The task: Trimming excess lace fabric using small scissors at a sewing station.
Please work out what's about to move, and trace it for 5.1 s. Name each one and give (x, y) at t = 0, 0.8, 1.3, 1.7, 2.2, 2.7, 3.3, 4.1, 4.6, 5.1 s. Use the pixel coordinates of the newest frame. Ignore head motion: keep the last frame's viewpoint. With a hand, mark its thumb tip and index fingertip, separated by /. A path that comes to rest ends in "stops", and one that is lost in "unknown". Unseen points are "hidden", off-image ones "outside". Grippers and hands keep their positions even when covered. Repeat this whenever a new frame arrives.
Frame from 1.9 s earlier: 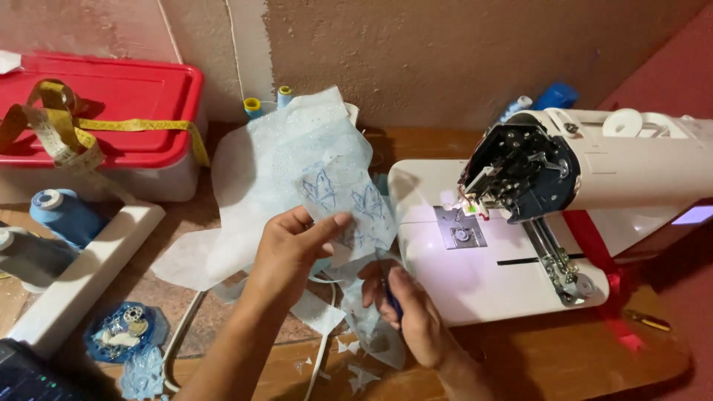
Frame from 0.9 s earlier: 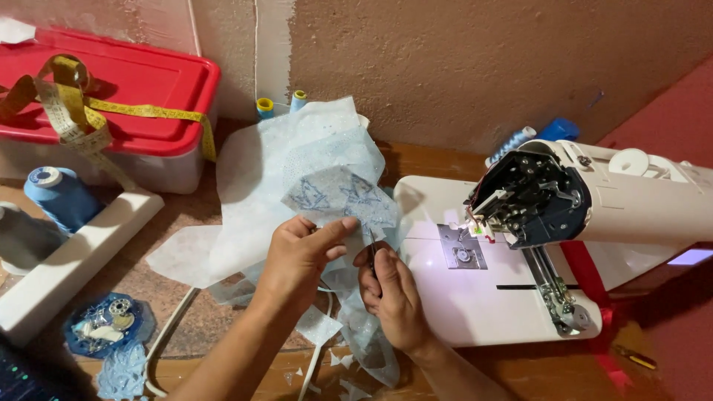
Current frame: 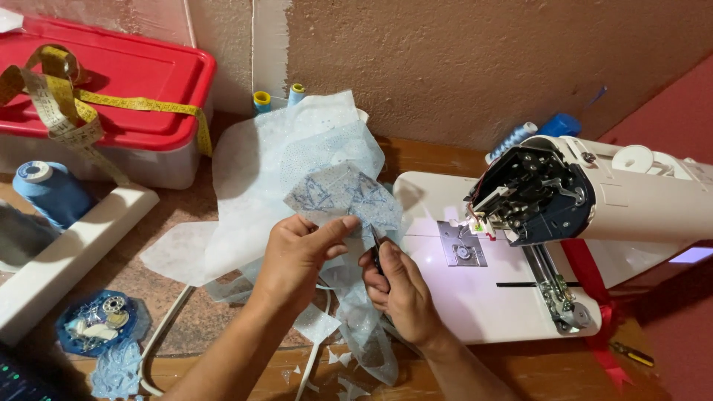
left hand: (356, 218)/(356, 234) (359, 227)/(361, 229) (362, 229)/(361, 231) (363, 230)/(359, 236) (361, 227)/(362, 232) (348, 221)/(334, 231) (345, 229)/(343, 234) (344, 235)/(344, 238) (345, 233)/(344, 237) (351, 230)/(348, 234)
right hand: (387, 246)/(362, 269) (391, 243)/(365, 265) (391, 239)/(374, 264) (393, 238)/(380, 268) (392, 237)/(383, 272) (384, 244)/(361, 272) (382, 248)/(361, 279) stops

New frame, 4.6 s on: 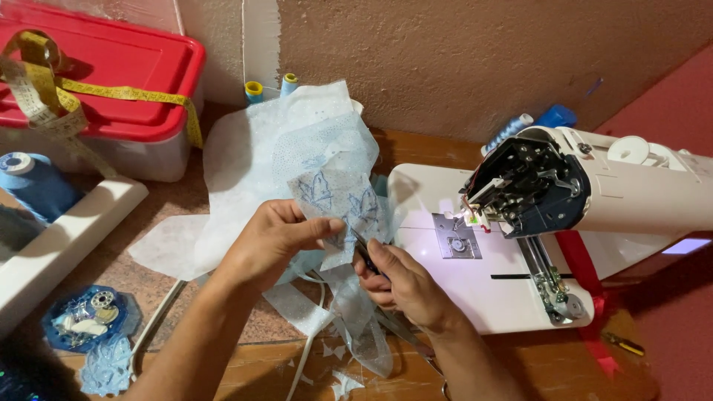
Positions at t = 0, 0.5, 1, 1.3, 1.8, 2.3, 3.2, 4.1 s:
small sheer fabric piece with blue embroidered butterflies: (339, 206) (342, 203) (351, 204) (351, 204) (348, 203) (352, 213) (354, 214) (347, 213)
left hand: (338, 225)/(337, 230) (344, 222)/(341, 227) (353, 221)/(340, 236) (354, 219)/(340, 236) (351, 222)/(335, 236) (364, 236)/(355, 243) (360, 233)/(354, 238) (358, 237)/(349, 241)
right hand: (374, 244)/(359, 276) (377, 239)/(359, 273) (379, 234)/(374, 270) (378, 233)/(386, 273) (376, 236)/(378, 269) (372, 221)/(381, 274) (376, 225)/(384, 271) (369, 223)/(380, 273)

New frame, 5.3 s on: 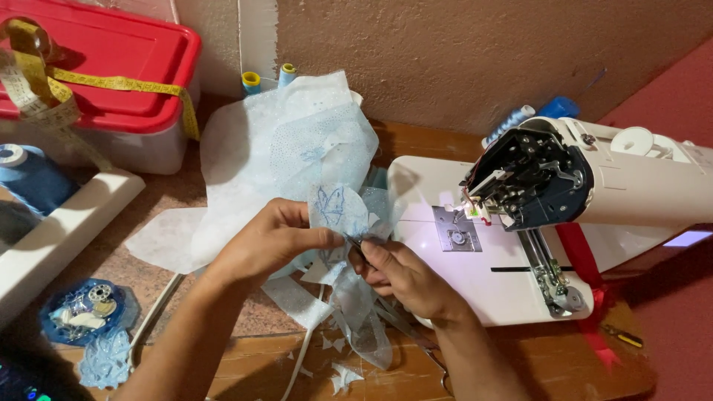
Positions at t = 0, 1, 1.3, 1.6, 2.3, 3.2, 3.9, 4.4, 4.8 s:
small blue-handled thread snips: (359, 250) (414, 233) (417, 221) (371, 243) (370, 251) (365, 242) stops
small sheer fabric piece with blue embroidered butterflies: (343, 218) (342, 235) (359, 223) (352, 207) (351, 210) (354, 219) stops
left hand: (351, 241)/(350, 244) (330, 258)/(326, 250) (342, 237)/(347, 221) (339, 218)/(337, 204) (342, 218)/(331, 194) (347, 226)/(338, 200) (343, 230)/(334, 198) (339, 236)/(331, 200) (340, 237)/(332, 202)
right hand: (367, 240)/(353, 279) (384, 268)/(388, 243) (378, 222)/(397, 214) (378, 230)/(353, 256) (373, 228)/(356, 259) (370, 225)/(357, 259) (372, 234)/(362, 268) stops

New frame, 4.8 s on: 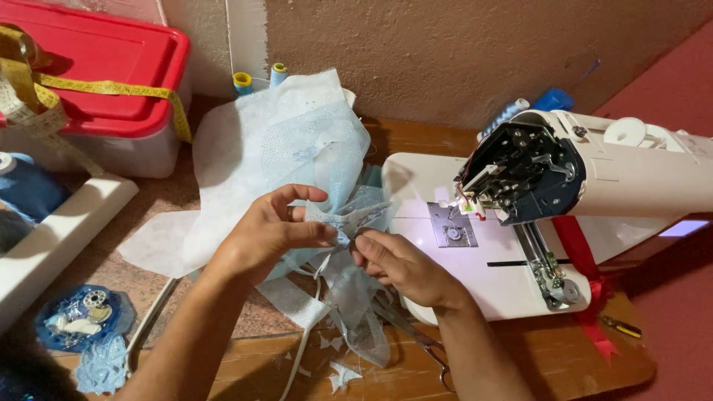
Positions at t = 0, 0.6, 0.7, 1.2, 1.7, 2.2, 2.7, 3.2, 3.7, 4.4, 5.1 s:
small sheer fabric piece with blue embroidered butterflies: (346, 223) (346, 225) (347, 227) (346, 234) (339, 213) (343, 202) (354, 206) (357, 204) (354, 204) (350, 204) (348, 202)
left hand: (332, 237)/(325, 201) (339, 228)/(338, 203) (337, 231)/(334, 203) (333, 227)/(335, 215) (340, 233)/(334, 225) (341, 225)/(334, 214) (347, 236)/(347, 209) (348, 234)/(340, 199) (342, 224)/(335, 196) (349, 223)/(341, 190) (350, 221)/(341, 190)
right hand: (364, 236)/(357, 269) (358, 236)/(353, 270) (358, 235)/(353, 270) (360, 237)/(357, 270) (364, 232)/(355, 266) (368, 224)/(366, 259) (362, 219)/(366, 257) (364, 220)/(364, 254) (365, 219)/(361, 254) (371, 219)/(349, 244) (367, 213)/(353, 243)

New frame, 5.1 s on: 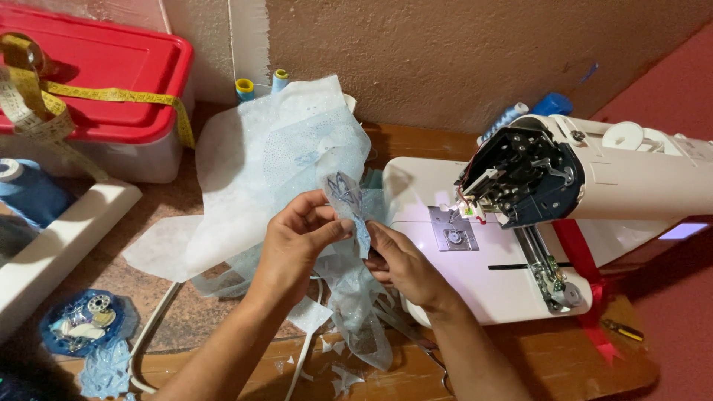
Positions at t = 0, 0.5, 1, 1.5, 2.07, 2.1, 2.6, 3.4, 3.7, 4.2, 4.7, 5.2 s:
small blue-handled thread snips: (371, 242) (371, 242) (369, 242) (402, 235) (403, 236) (406, 233) (415, 220) (365, 256) (369, 248) (374, 253) (371, 245) (365, 235)
small sheer fabric piece with blue embroidered butterflies: (350, 206) (351, 206) (349, 206) (345, 221) (359, 238) (359, 236) (357, 215) (343, 221) (346, 213) (346, 219) (351, 215) (352, 213)
left hand: (352, 225)/(343, 195) (355, 227)/(344, 197) (356, 228)/(347, 196) (333, 225)/(336, 202) (344, 247)/(357, 217) (345, 245)/(357, 209) (349, 224)/(349, 224) (346, 217)/(344, 214) (341, 218)/(339, 215) (334, 213)/(335, 211) (348, 218)/(350, 220) (349, 223)/(345, 226)
right hand: (369, 217)/(356, 246) (367, 214)/(361, 250) (365, 214)/(359, 248) (409, 218)/(383, 239) (361, 243)/(374, 204) (362, 238)/(374, 208) (384, 217)/(394, 196) (362, 223)/(367, 278) (371, 225)/(370, 272) (375, 228)/(357, 264) (373, 217)/(370, 267) (371, 221)/(377, 258)

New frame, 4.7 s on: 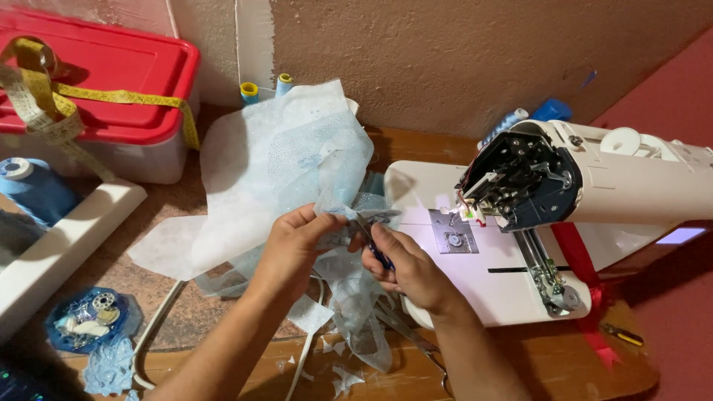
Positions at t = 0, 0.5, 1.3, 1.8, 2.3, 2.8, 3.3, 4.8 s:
left hand: (351, 219)/(352, 221) (352, 224)/(348, 226) (357, 221)/(353, 226) (357, 227)/(351, 233) (360, 227)/(349, 234) (357, 230)/(346, 238) (343, 217)/(346, 222) (333, 219)/(331, 221)
right hand: (375, 218)/(371, 267) (373, 222)/(378, 258) (376, 225)/(370, 258) (373, 227)/(371, 262) (371, 228)/(372, 266) (373, 232)/(365, 265) (370, 232)/(366, 266) (375, 218)/(357, 265)

